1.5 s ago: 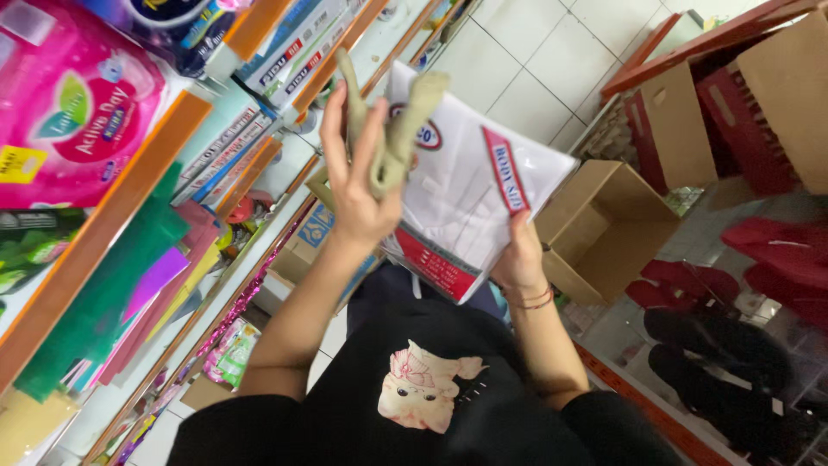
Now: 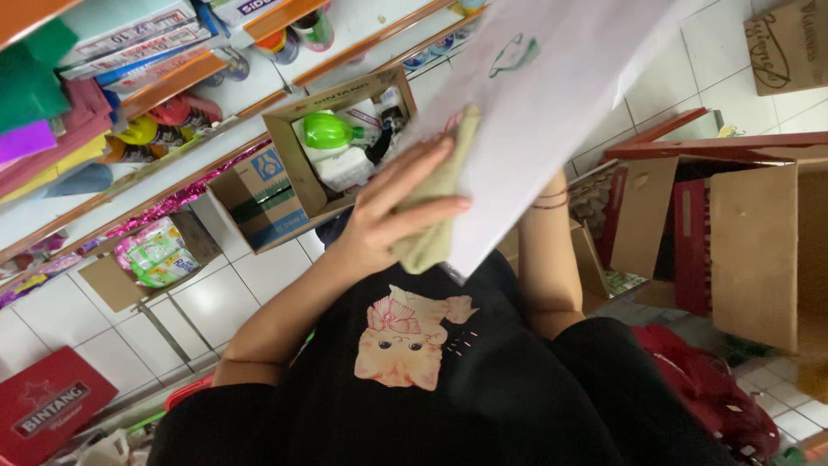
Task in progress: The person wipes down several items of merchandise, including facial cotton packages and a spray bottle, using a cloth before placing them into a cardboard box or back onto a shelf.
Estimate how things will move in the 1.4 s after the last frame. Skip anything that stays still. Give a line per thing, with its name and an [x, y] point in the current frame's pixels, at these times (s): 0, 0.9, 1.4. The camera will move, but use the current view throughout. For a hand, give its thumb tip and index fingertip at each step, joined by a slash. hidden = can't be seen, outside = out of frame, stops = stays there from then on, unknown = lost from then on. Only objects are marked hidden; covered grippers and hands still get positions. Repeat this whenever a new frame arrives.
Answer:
olive green cloth: [433, 201] [402, 70] [470, 94]
white garment in plastic packet: [530, 104] [435, 121] [383, 102]
left hand: [446, 232]/[457, 205] [427, 95]/[403, 43] [475, 135]/[489, 96]
right hand: [551, 88]/[544, 39] [504, 103]/[456, 78] [529, 54]/[476, 44]

